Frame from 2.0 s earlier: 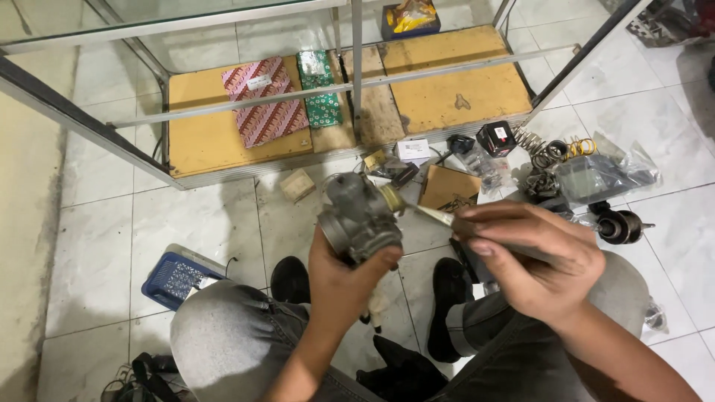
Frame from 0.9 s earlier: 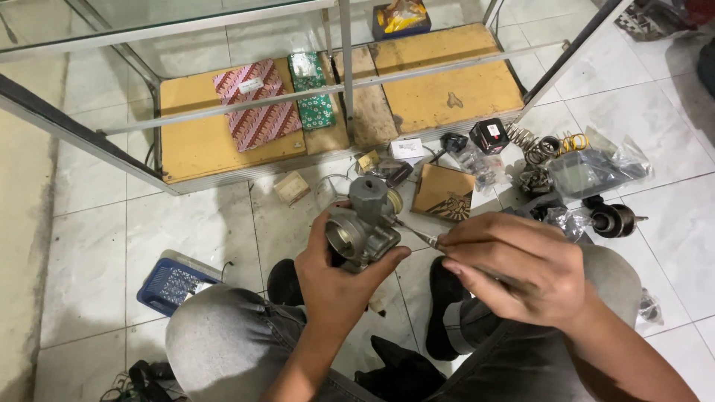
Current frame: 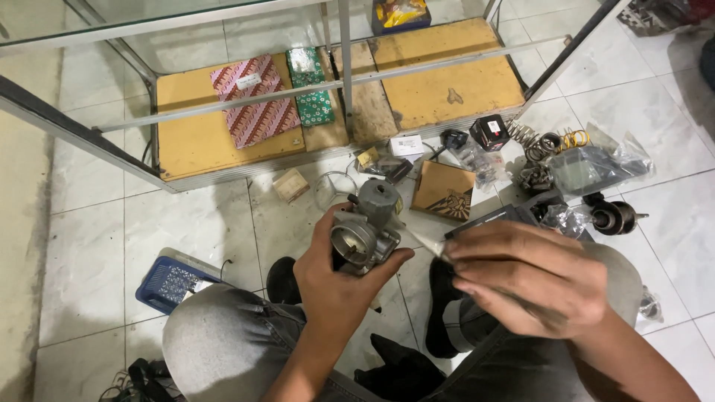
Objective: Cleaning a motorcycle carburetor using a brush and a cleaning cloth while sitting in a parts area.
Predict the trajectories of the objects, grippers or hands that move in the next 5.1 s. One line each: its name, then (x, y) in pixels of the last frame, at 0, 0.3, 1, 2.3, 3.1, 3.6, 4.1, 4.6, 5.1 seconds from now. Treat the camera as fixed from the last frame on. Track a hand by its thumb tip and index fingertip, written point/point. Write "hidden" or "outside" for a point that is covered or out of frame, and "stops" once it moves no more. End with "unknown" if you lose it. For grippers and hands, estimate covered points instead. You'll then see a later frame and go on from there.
gray metal carburetor: (368, 227) (368, 226) (364, 224) (371, 226) (379, 225) (380, 222) (384, 225) stops
small thin-handled brush: (460, 264) (460, 269) (462, 247) (482, 253) (455, 279) (430, 263) (434, 278) (435, 260) (436, 260)
black-and-white striped cloth: (375, 305) (374, 305) (373, 304) (375, 303) (301, 261) (300, 259) (298, 264) (293, 277) (291, 272)
left hand: (408, 253)/(351, 205) (407, 254)/(351, 205) (406, 252)/(350, 204) (409, 254)/(352, 203) (399, 249)/(354, 203) (378, 258)/(364, 199) stops
right hand: (458, 280)/(465, 266) (455, 280)/(461, 267) (471, 254)/(470, 248) (471, 261)/(471, 253) (453, 287)/(456, 271) (416, 281)/(423, 265) (413, 286)/(414, 271) (419, 267)/(418, 250) (427, 271)/(422, 259)

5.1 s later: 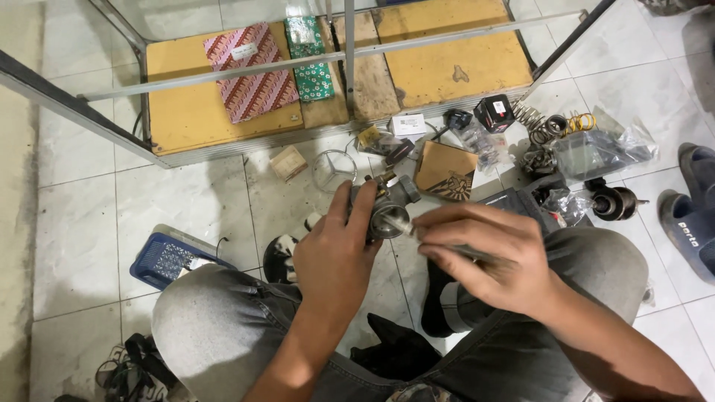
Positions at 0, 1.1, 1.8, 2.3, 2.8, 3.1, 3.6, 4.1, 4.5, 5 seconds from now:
gray metal carburetor: (385, 208) (382, 206) (390, 209) (391, 210) (395, 214) (397, 217) (396, 216) (401, 219) (391, 216) (389, 213)
small thin-handled brush: (440, 242) (443, 248) (449, 244) (450, 236) (452, 242) (449, 240) (446, 231) (450, 222) (440, 258) (418, 243)
black-and-white striped cloth: (288, 251) (295, 235) (296, 240) (289, 256) (306, 239) (305, 250) (298, 250) (316, 239) (309, 234) (339, 259)
left hand: (378, 242)/(369, 181) (372, 240)/(363, 181) (376, 236)/(375, 186) (377, 236)/(379, 189) (375, 239)/(381, 190) (379, 238)/(387, 193) (372, 230)/(389, 194) (377, 234)/(397, 199) (370, 234)/(379, 191) (394, 251)/(362, 189)
right hand: (431, 253)/(426, 241) (427, 258)/(429, 244) (433, 245)/(432, 236) (437, 236)/(437, 228) (430, 238)/(434, 234) (430, 239)/(431, 234) (428, 235)/(433, 231) (429, 224)/(429, 226) (428, 250)/(430, 242) (421, 265)/(421, 253)

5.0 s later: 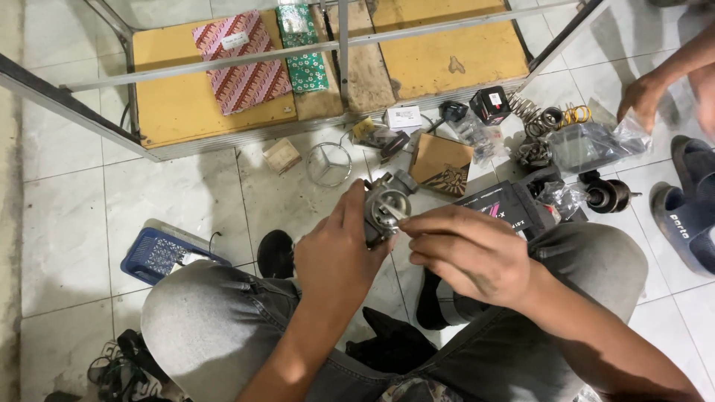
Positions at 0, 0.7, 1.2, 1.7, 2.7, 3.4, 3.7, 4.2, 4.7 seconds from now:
gray metal carburetor: (385, 205) (382, 207) (376, 201) (355, 190) (348, 191) (346, 191) (345, 189) (340, 191) (362, 199)
small thin-handled brush: (416, 237) (472, 213) (491, 217) (483, 206) (436, 294) (437, 228) (430, 253) (416, 297) hidden
black-and-white striped cloth: (335, 253) (384, 291) (379, 293) (377, 277) (388, 208) (399, 174) (399, 172) (393, 191) (415, 182)
left hand: (391, 245)/(357, 182) (410, 242)/(376, 194) (403, 241)/(382, 198) (373, 215)/(365, 192) (343, 213)/(356, 185) (338, 202)/(336, 184) (341, 203)/(339, 184) (349, 208)/(339, 184) (378, 224)/(350, 187)
right hand: (419, 259)/(419, 247) (478, 224)/(472, 219) (528, 218)/(507, 213) (463, 207)/(451, 198) (413, 248)/(383, 236) (418, 212)/(403, 187) (409, 228)/(389, 205) (391, 248)/(378, 238) (426, 202)/(423, 193)

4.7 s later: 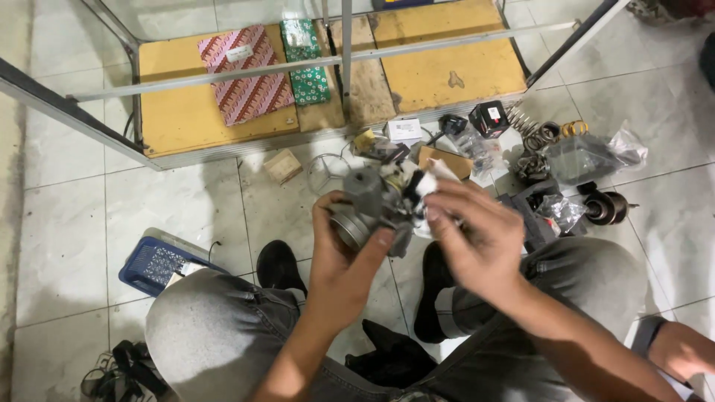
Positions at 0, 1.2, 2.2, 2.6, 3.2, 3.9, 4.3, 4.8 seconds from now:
gray metal carburetor: (369, 209) (374, 227) (364, 222) (361, 200) (376, 213) (381, 221) (386, 222) (372, 220)
small thin-handled brush: hidden hidden hidden (436, 207) hidden hidden (444, 226) hidden
black-and-white striped cloth: (420, 193) (412, 203) (384, 231) (397, 259) (417, 207) (424, 225) (420, 207) (421, 216)
left hand: (384, 234)/(357, 197) (397, 249)/(377, 196) (365, 251)/(368, 205) (357, 222)/(370, 185) (384, 240)/(376, 189) (378, 219)/(373, 198) (352, 228)/(366, 186) (366, 225)/(358, 194)
right hand: (431, 213)/(428, 204) (429, 229)/(438, 206) (390, 257)/(377, 234) (408, 219)/(386, 218) (404, 237)/(394, 217) (402, 236)/(415, 223) (426, 196)/(416, 192) (423, 210)/(421, 209)

